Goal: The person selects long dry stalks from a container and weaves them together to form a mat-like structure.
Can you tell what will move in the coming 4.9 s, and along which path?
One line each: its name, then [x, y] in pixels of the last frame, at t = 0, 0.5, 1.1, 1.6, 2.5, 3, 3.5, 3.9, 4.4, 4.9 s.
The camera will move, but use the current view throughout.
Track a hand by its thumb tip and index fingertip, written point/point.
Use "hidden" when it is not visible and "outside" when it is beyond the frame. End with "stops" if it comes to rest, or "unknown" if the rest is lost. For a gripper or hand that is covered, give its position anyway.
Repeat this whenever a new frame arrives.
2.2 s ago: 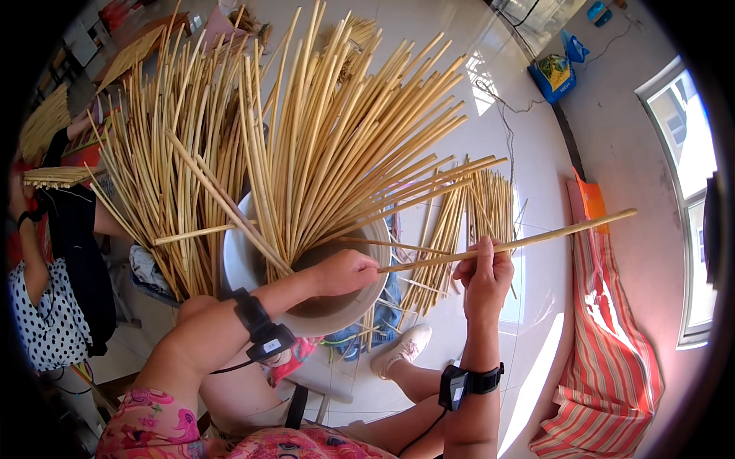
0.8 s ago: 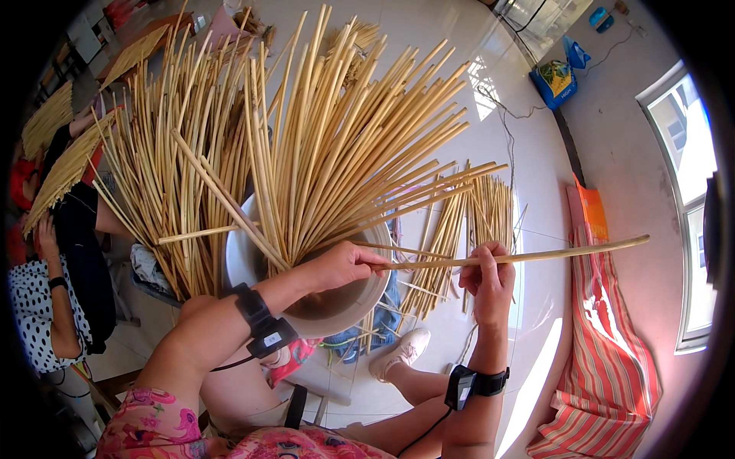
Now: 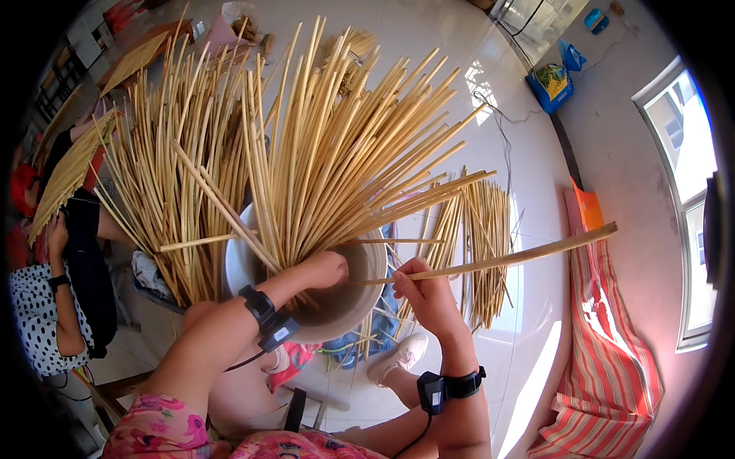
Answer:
long dry stalk with a dark-stained end: [477, 266] [505, 256] [514, 270] [515, 267] [520, 272] [513, 266] [461, 268] [505, 260] [511, 263] [512, 262]
left hand: [345, 273]/[345, 276] [381, 280]/[375, 285] [373, 283]/[374, 282] [367, 278]/[362, 283] [367, 278]/[371, 290] [355, 271]/[368, 270] [337, 267]/[338, 261] [365, 267]/[364, 282] [372, 279]/[364, 283] [382, 275]/[377, 275]
right hand: [400, 274]/[402, 279] [445, 253]/[431, 270] [525, 255]/[509, 270] [512, 251]/[494, 269] [516, 257]/[497, 272] [499, 253]/[480, 270] [386, 280]/[389, 281] [517, 245]/[500, 258] [518, 247]/[503, 262] [502, 246]/[484, 264]

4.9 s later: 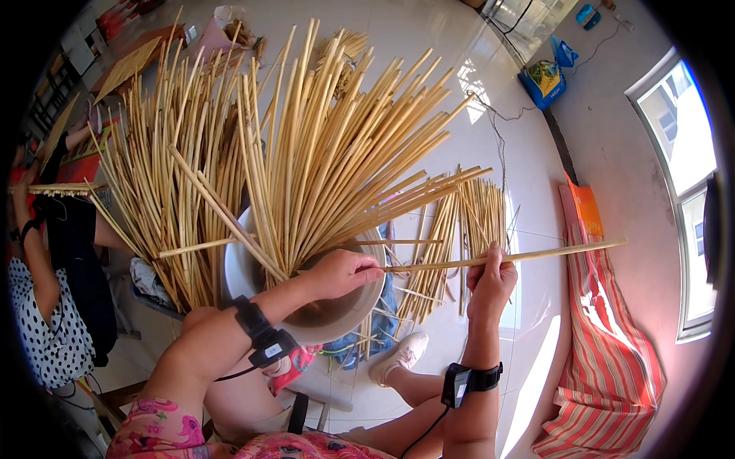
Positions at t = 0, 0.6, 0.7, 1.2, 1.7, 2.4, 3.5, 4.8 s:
long dry stalk with a dark-stained end: [509, 258] [507, 258] [503, 260] [464, 255] [501, 246] [363, 241] [363, 185] [434, 258]
left hand: [381, 275]/[376, 275] [361, 281]/[353, 279] [340, 281]/[335, 276] [342, 291]/[349, 280] [367, 283]/[358, 280] [373, 266]/[386, 248] [351, 246]/[347, 251] [388, 273]/[388, 269]
right hand: [498, 243]/[481, 261] [501, 243]/[484, 259] [511, 244]/[493, 259] [404, 270]/[402, 276] [450, 248]/[439, 263] [426, 245]/[404, 247] [376, 256]/[380, 253] [396, 263]/[393, 268]

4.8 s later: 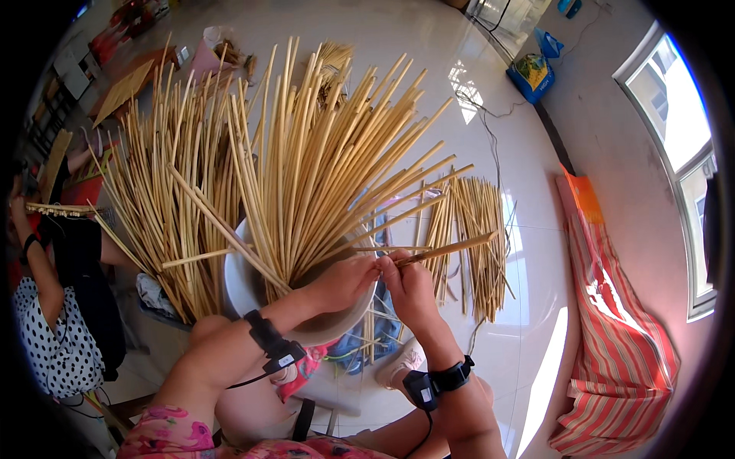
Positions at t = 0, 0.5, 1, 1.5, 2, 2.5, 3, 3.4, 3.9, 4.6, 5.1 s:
long dry stalk with a dark-stained end: [423, 256] [487, 252] [460, 243] [488, 252] [493, 248] [478, 242] [497, 259] [493, 255] [468, 250] [468, 239] [503, 253]
left hand: [378, 273]/[379, 269] [361, 285]/[359, 282] [381, 279]/[378, 276] [362, 285]/[357, 281] [361, 283]/[354, 281] [384, 287]/[377, 284] [350, 287]/[352, 295] [347, 269]/[346, 281] [328, 280]/[324, 264] [377, 277]/[379, 277] [362, 287]/[352, 286]
right hand: [384, 263]/[383, 268] [509, 235]/[490, 247] [427, 248]/[415, 256] [488, 243]/[468, 255] [505, 235]/[493, 246] [453, 243]/[438, 257] [547, 240]/[531, 250] [543, 238]/[528, 249] [445, 248]/[438, 254] [410, 253]/[405, 261] [484, 242]/[469, 262]

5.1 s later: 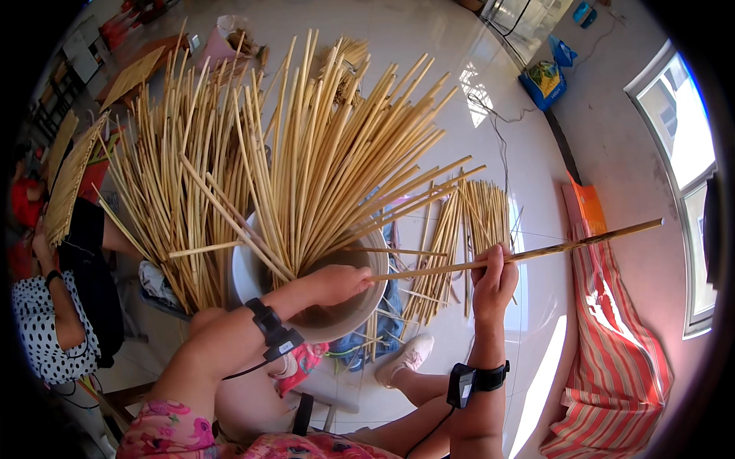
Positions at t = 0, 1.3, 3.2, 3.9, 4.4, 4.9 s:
long dry stalk with a dark-stained end: [513, 257] [497, 251] [502, 252] [488, 246] [505, 248] [504, 245]
left hand: [370, 285]/[361, 282] [371, 277]/[357, 278] [352, 263]/[356, 265] [350, 271]/[350, 281] [367, 261]/[360, 271] [410, 285]/[398, 280]
right hand: [497, 245]/[481, 264] [510, 239]/[499, 249] [523, 239]/[510, 249] [495, 237]/[481, 246] [517, 239]/[503, 247] [454, 256]/[444, 263]

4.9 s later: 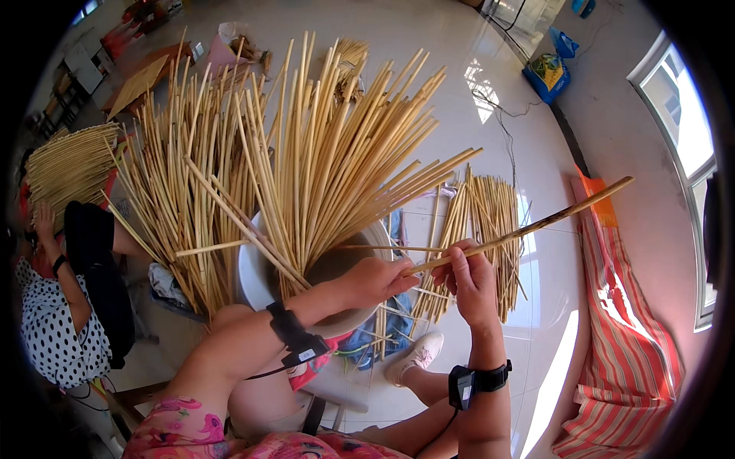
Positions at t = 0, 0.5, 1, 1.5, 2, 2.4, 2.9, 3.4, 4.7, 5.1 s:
long dry stalk with a dark-stained end: [508, 238] [531, 239] [306, 55] [115, 142] [151, 172] [133, 153] [145, 145] [155, 173] hidden hidden
long pale dry stalk: [242, 227] [242, 227] [242, 227] [242, 227] [242, 227] [242, 227] [242, 227] [242, 227] [292, 219] [398, 245]
left hand: [414, 280]/[402, 276] [411, 282]/[406, 274] [270, 166]/[279, 158] [138, 198]/[143, 192] [170, 218]/[171, 221] [150, 198]/[150, 205] [153, 191]/[149, 199] [167, 226]/[163, 225] [281, 187]/[285, 179] [369, 232]/[377, 216]
right hand: [456, 249]/[447, 257] [516, 238]/[502, 248] [529, 227]/[503, 221] [506, 225]/[480, 231] [482, 224]/[459, 239] [476, 225]/[455, 241] [471, 227]/[452, 243] [462, 227]/[446, 244] [399, 252]/[399, 258] [383, 257]/[387, 259]

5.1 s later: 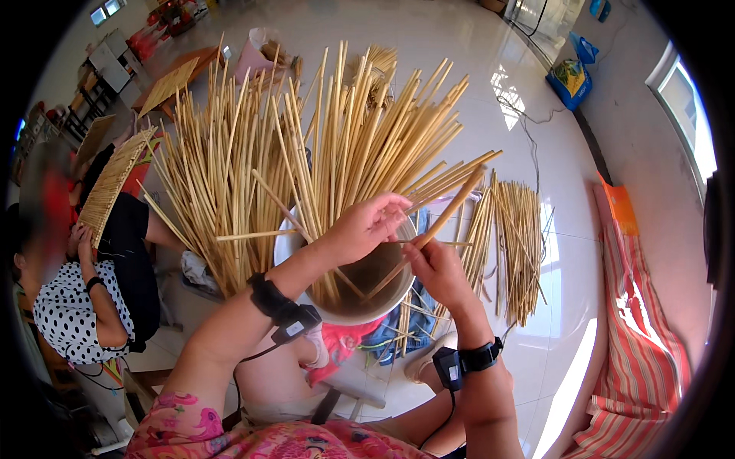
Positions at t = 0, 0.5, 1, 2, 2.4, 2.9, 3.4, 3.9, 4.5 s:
long pale dry stalk: [424, 239] [468, 247] [461, 265] [509, 257] [510, 262] [514, 252] [509, 253] [512, 252] [467, 271]
left hand: [398, 225]/[405, 211] [358, 284]/[350, 284] [369, 264]/[370, 259] [401, 275]/[385, 282] [391, 277]/[395, 283] [415, 273]/[419, 283] [412, 278]/[425, 282] [419, 260]/[416, 282] [376, 269]/[375, 262]
right hand: [410, 249]/[414, 251] [447, 243]/[444, 245] [435, 257]/[435, 256] [546, 232]/[529, 244] [559, 234]/[542, 245] [527, 233]/[508, 245] [530, 231]/[512, 244] [500, 233]/[489, 249] [431, 263]/[433, 259]

